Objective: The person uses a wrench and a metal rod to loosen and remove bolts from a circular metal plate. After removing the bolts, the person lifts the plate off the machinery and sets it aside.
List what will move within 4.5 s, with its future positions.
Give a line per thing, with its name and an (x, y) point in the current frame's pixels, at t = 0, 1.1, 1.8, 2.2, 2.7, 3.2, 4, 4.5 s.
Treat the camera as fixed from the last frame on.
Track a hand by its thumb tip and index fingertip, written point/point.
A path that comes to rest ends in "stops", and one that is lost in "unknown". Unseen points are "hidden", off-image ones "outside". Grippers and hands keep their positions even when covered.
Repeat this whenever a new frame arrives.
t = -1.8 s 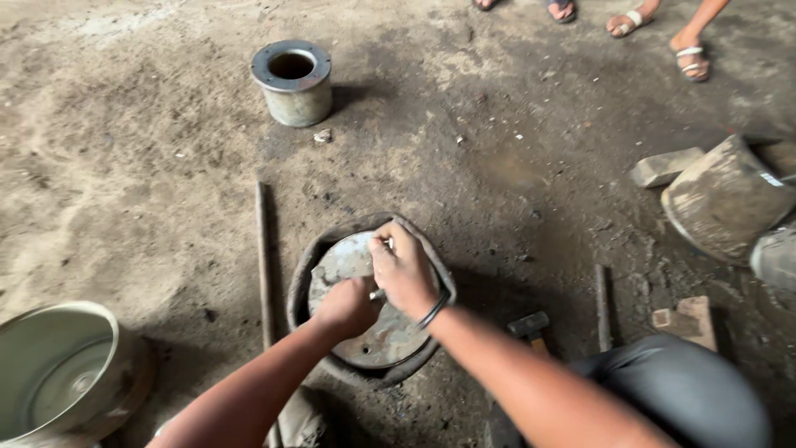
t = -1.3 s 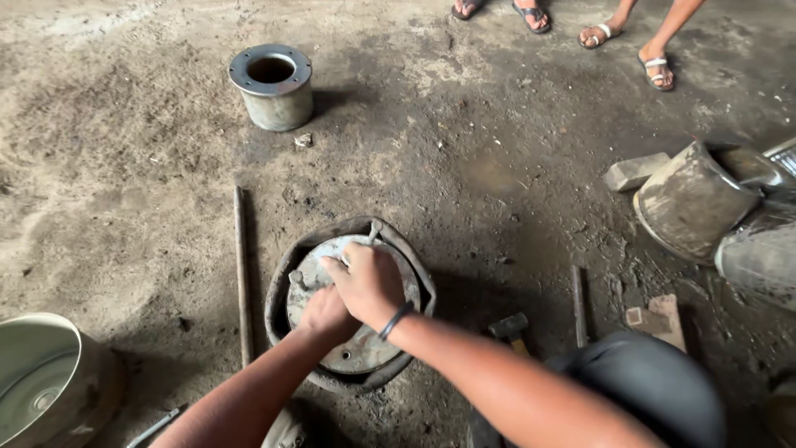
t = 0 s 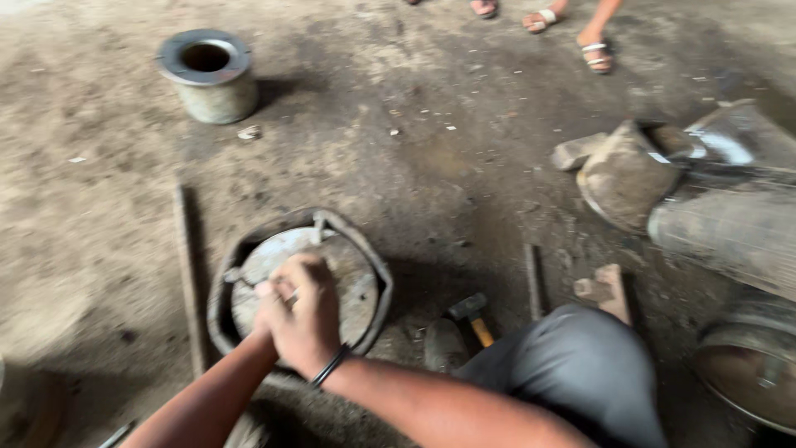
L-shaped chrome socket wrench: (290, 299) (321, 268) (322, 265) (328, 258) (293, 277) (301, 282) (313, 290) hidden
left hand: (291, 285)/(306, 288) (320, 289)/(315, 280) (315, 297)/(308, 301) (312, 298)/(305, 304) (307, 305)/(306, 308) (296, 278)/(314, 279) (314, 303)/(311, 299) (310, 299)/(304, 299)
right hand: (272, 290)/(281, 285) (337, 290)/(300, 278) (280, 235)/(308, 266) (294, 263)/(304, 270) (299, 272)/(288, 265) (268, 308)/(297, 308) (282, 298)/(313, 310) (335, 298)/(325, 289)

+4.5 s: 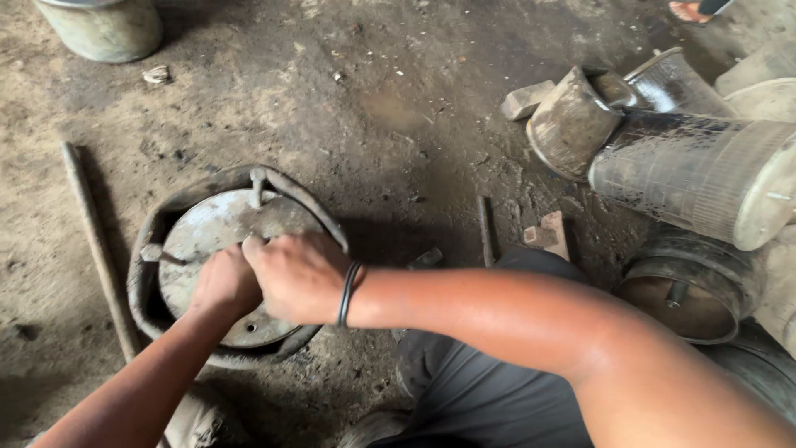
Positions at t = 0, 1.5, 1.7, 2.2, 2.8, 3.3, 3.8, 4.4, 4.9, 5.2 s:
L-shaped chrome socket wrench: hidden (271, 225) (264, 250) (276, 252) (289, 253) (290, 229) (271, 269) (292, 256) (284, 239) (292, 227)
left hand: (260, 269)/(254, 270) (287, 264)/(270, 271) (277, 268)/(266, 270) (279, 272)/(274, 268) (292, 272)/(273, 273) (279, 271)/(263, 271) (268, 284)/(264, 276) (290, 269)/(272, 266) (285, 268)/(261, 278) (278, 268)/(261, 279)
right hand: (283, 271)/(272, 261) (269, 248)/(267, 253) (284, 244)/(266, 252) (252, 290)/(256, 290) (328, 242)/(318, 248) (267, 250)/(277, 231) (258, 303)/(272, 271) (286, 231)/(300, 241) (282, 202)/(272, 209) (273, 245)/(282, 244)

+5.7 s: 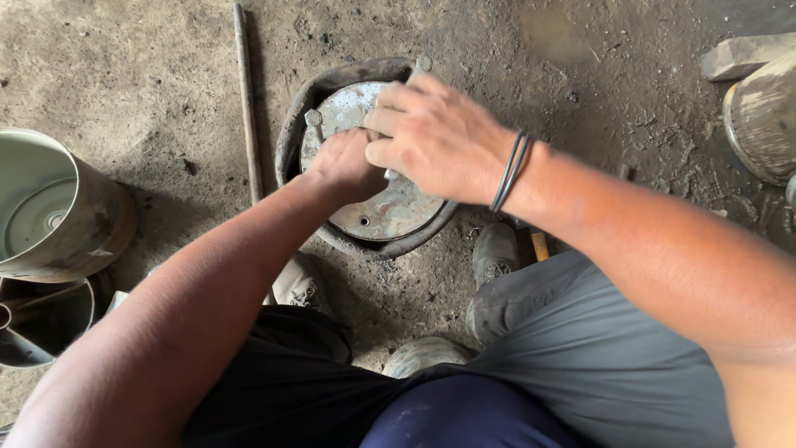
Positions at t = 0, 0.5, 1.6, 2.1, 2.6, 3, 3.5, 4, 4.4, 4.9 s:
L-shaped chrome socket wrench: (391, 171) (410, 148) (388, 179) (401, 153) (410, 110) (401, 148) (398, 115) (444, 93) (460, 109) (440, 119)
left hand: (387, 167)/(380, 161) (407, 166)/(382, 158) (377, 165)/(377, 162) (397, 173)/(380, 161) (398, 178)/(365, 166) (389, 171)/(364, 168) (398, 173)/(366, 164) (367, 168)/(359, 162) (371, 159)/(363, 161) (355, 144)/(362, 156)
right hand: (384, 154)/(388, 155) (433, 157)/(431, 147) (379, 159)/(379, 166) (420, 130)/(415, 142) (403, 132)/(425, 141) (412, 144)/(383, 107) (404, 118)/(395, 108) (430, 53)/(437, 93) (433, 86)/(435, 102) (413, 92)/(411, 117)

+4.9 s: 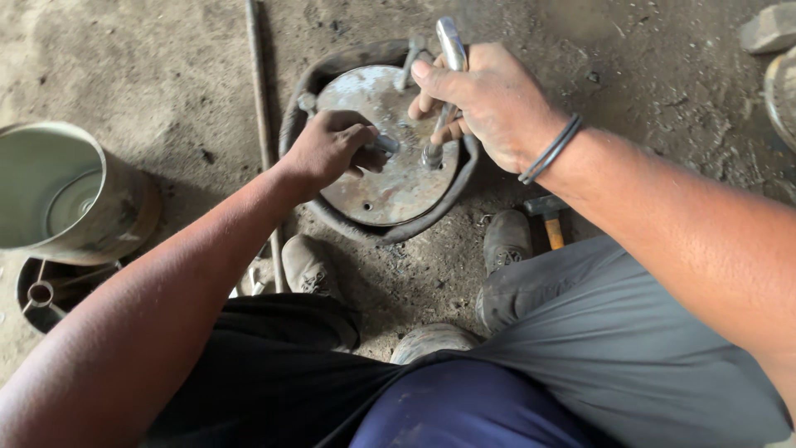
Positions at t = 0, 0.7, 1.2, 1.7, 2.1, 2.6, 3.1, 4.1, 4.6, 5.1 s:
L-shaped chrome socket wrench: (449, 97) (310, 190) (302, 197) (310, 211) (307, 210) (284, 209) (252, 253) (240, 256) stops
round metal plate: (383, 147) (383, 147) (383, 147) (383, 147) (383, 147) (383, 147) (383, 147) (394, 155) (406, 145) (348, 113)
long hex-head bolt: (306, 107) (306, 107) (306, 107) (306, 107) (306, 107) (306, 107) (306, 107) (317, 114) (305, 93) (216, 69)
long hex-head bolt: (408, 66) (408, 66) (408, 66) (408, 66) (408, 66) (408, 66) (408, 66) (432, 72) (448, 41) (448, 39)
short steel bolt: (384, 144) (213, 214) (259, 251) (262, 245) (173, 290) stops
short steel bolt: hidden (261, 246) (261, 246) (263, 242) (178, 278) (179, 291) stops
left hand: (371, 128)/(378, 140) (210, 218)/(215, 221) (265, 259)/(261, 261) (274, 246)/(265, 243) (198, 283)/(175, 294) (296, 237)/(292, 220) (247, 278)/(234, 282) (308, 53)/(330, 97) (279, 16)/(314, 70) (123, 13)/(193, 39)
right hand: (421, 70)/(421, 97) (286, 218)/(297, 234) (280, 209)/(285, 224) (288, 217)/(293, 231) (286, 215)/(290, 229) (264, 217)/(270, 200) outside (424, 8)/(425, 60) outside/(448, 20) outside/(412, 16)

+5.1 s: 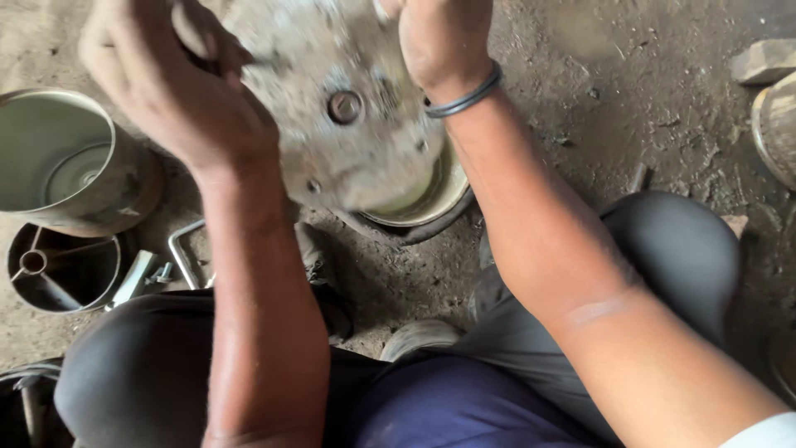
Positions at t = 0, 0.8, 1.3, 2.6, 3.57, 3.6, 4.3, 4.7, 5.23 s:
round metal plate: (343, 107) (390, 138) (415, 137) (411, 146) (403, 150) (402, 150) (407, 143) stops
long hex-head bolt: (214, 52) (304, 75) (343, 74) (332, 98) (324, 105) (323, 107) (336, 113) (334, 119) (324, 120)
long hex-head bolt: (454, 48) (453, 41) (465, 48) (452, 62) (453, 72) (453, 73) (471, 93) stops
left hand: outside/(193, 21) outside/(317, 65) (376, 21)/(371, 72) (355, 58)/(335, 104) (309, 100)/(306, 107) (310, 100)/(310, 105) (337, 125)/(324, 111) (353, 129)/(311, 126) (347, 122)/(309, 136)
right hand: outside/(414, 17) outside/(466, 28) outside/(478, 29) outside/(463, 49) (432, 75)/(479, 75) (431, 80)/(480, 75) (451, 98)/(495, 97) stops

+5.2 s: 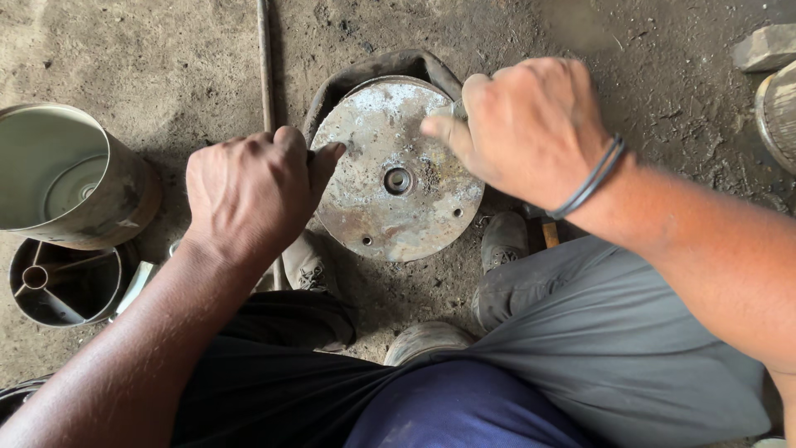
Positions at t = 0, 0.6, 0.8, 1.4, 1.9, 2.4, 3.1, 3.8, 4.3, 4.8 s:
long hex-head bolt: (464, 109) (458, 106) (456, 108) (451, 111) (437, 106) (442, 111) (455, 104) (449, 111) stops
left hand: (330, 160)/(290, 178) (331, 161)/(285, 172) (313, 167)/(305, 147) (333, 178)/(306, 152) (342, 172)/(293, 157) (339, 167)/(291, 167) (324, 173)/(302, 150) (308, 165)/(297, 159) (329, 178)/(299, 154) (333, 171)/(297, 146)
right hand: (438, 130)/(486, 121) (436, 121)/(486, 119) (442, 125)/(476, 117) (443, 123)/(483, 117) (438, 125)/(460, 105) (441, 126)/(467, 113) (434, 125)/(485, 121) (446, 131)/(468, 111) (441, 125)/(477, 113) (447, 135)/(462, 110)

